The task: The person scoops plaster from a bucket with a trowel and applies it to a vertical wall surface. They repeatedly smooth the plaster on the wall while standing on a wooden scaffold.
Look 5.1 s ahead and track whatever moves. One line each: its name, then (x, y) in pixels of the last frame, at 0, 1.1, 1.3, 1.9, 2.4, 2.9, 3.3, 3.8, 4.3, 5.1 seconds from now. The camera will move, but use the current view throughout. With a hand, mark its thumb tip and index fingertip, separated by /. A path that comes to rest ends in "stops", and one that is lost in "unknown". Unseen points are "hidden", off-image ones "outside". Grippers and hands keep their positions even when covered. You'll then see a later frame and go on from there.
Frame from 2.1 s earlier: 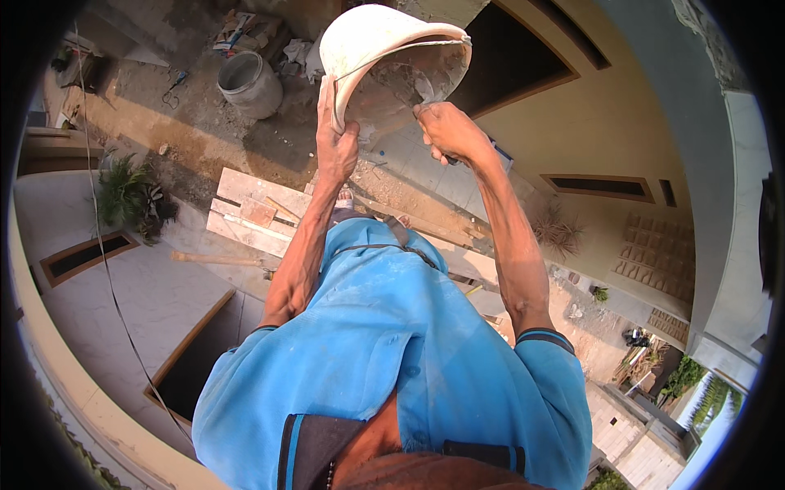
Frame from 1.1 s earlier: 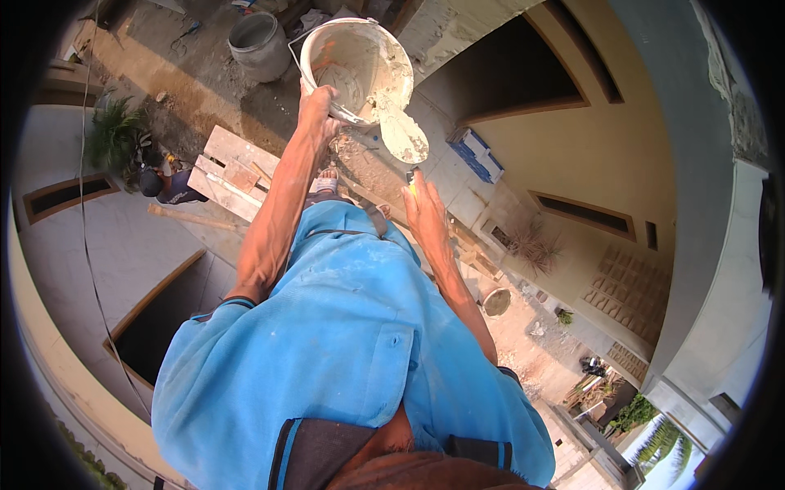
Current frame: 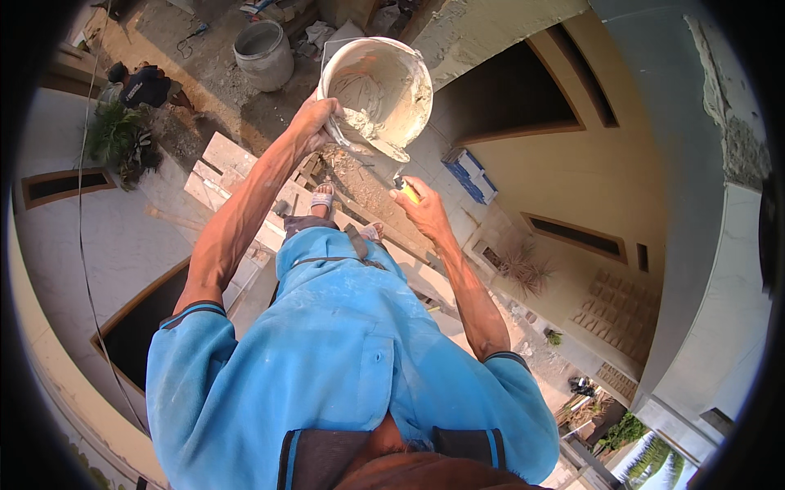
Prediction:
white plaster bucket: (375, 93) (276, 137) (274, 145) (286, 137) (274, 157) (300, 137) (337, 93) (384, 86) (383, 94) (302, 109)
yellow-handled pointed trowel: (390, 156) (546, 56) (512, 24) (526, 5) (467, 50) (526, 6) (499, 58) (406, 107) (359, 114) outside
left hand: (342, 111)/(342, 81) (256, 169)/(260, 166) (253, 176)/(257, 172) (263, 169)/(268, 165) (253, 186)/(258, 184) (274, 166)/(280, 164) (308, 128)/(303, 107) (335, 119)/(329, 88) (337, 133)/(335, 114) (288, 151)/(296, 143)
right hand: (394, 192)/(406, 178) (548, 83)/(551, 92) (519, 48)/(518, 57) (535, 28)/(543, 37) (470, 70)/(477, 74) (528, 27)/(538, 35) (503, 100)/(510, 94) (445, 141)/(444, 127) (377, 161)/(384, 137) (552, 21)/(556, 41)

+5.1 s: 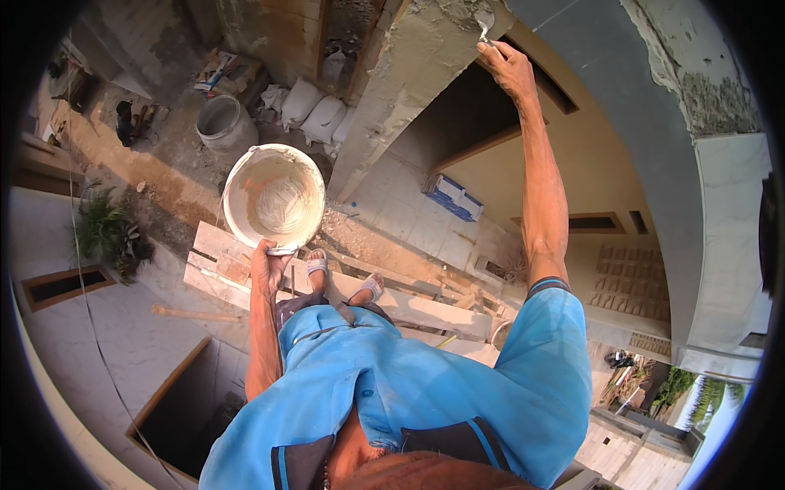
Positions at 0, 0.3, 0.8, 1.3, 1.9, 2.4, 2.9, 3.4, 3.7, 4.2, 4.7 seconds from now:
white plaster bucket: (273, 198) (260, 211) (259, 221) (256, 234) (258, 246) (267, 232) (267, 244) (264, 248) (265, 242) (259, 259) (271, 243)
yellow-handled pointed trowel: (478, 21) (508, 76) (451, 44) (474, 36) (420, 94) (474, 35) (461, 33) (454, 51) (481, 19) (409, 100) (499, 31)
left hand: (273, 241)/(277, 231) (262, 257)/(266, 245) (258, 265)/(262, 256) (256, 275)/(259, 264) (255, 285)/(259, 275) (263, 274)/(267, 263) (266, 284)/(269, 273) (264, 286)/(268, 275) (264, 282)/(268, 272) (256, 295)/(259, 286) (266, 282)/(271, 272)
right hand: (478, 48)/(489, 65) (508, 103)/(508, 110) (455, 70)/(463, 82) (480, 64)/(491, 66) (426, 111)/(434, 115) (478, 66)/(482, 67) (465, 57)/(473, 77) (464, 76)/(471, 84) (486, 44)/(491, 57) (417, 113)/(425, 122) (504, 62)/(506, 68)

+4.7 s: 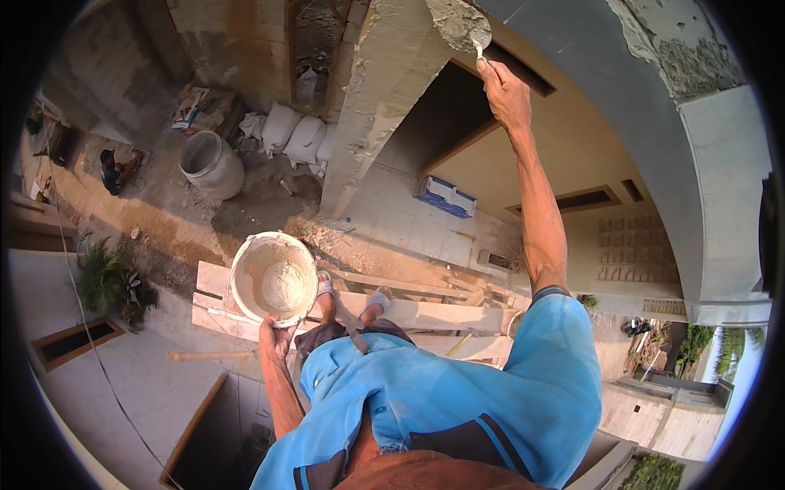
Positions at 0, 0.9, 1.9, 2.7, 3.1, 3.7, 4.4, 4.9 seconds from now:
white plaster bucket: (273, 278) (272, 292) (282, 289) (281, 303) (285, 307) (289, 298) (287, 295) (276, 306)
yellow-handled pointed trowel: (471, 33) (430, 71) (444, 73) (393, 85) (399, 82) (409, 76) (464, 45) (397, 123)
left hand: (275, 317)/(278, 306) (273, 328)/(276, 318) (279, 327)/(283, 318) (281, 338)/(279, 327) (289, 342)/(286, 331) (291, 336)/(292, 326) (286, 330)/(291, 322) (276, 337)/(278, 331)
right hand: (481, 64)/(483, 70) (440, 94)/(446, 106) (454, 98)/(457, 106) (418, 99)/(419, 86) (463, 67)/(466, 59) (421, 103)/(423, 99) (468, 79)/(475, 73) (406, 144)/(411, 140)

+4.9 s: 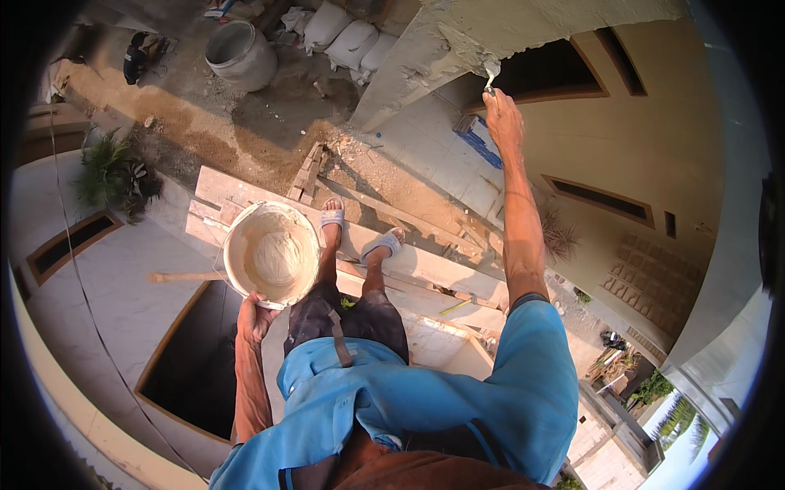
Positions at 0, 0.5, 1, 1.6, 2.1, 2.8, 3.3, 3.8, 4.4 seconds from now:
white plaster bucket: (271, 254) (276, 246) (281, 251) (323, 258) (324, 275) (281, 291) (371, 198) (339, 182) (371, 195)
yellow-handled pointed trowel: (483, 64) (533, 17) (522, 32) (430, 235) (579, 98) (469, 142) (422, 262) (507, 273) (444, 273)
left hand: (265, 294)/(269, 284) (268, 288)/(273, 275) (273, 297)/(277, 282) (313, 305)/(314, 285) (321, 324)/(314, 299) (291, 331)/(286, 310) (353, 252)/(340, 224) (317, 245)/(289, 199) (347, 257)/(308, 205)
right hand: (488, 95)/(495, 91) (540, 61)/(554, 59) (512, 69)/(522, 64) (432, 255)/(429, 259) (575, 131)/(543, 138) (481, 159)/(464, 163) (452, 294)/(443, 289) (511, 315)/(521, 300) (474, 312)/(477, 291)

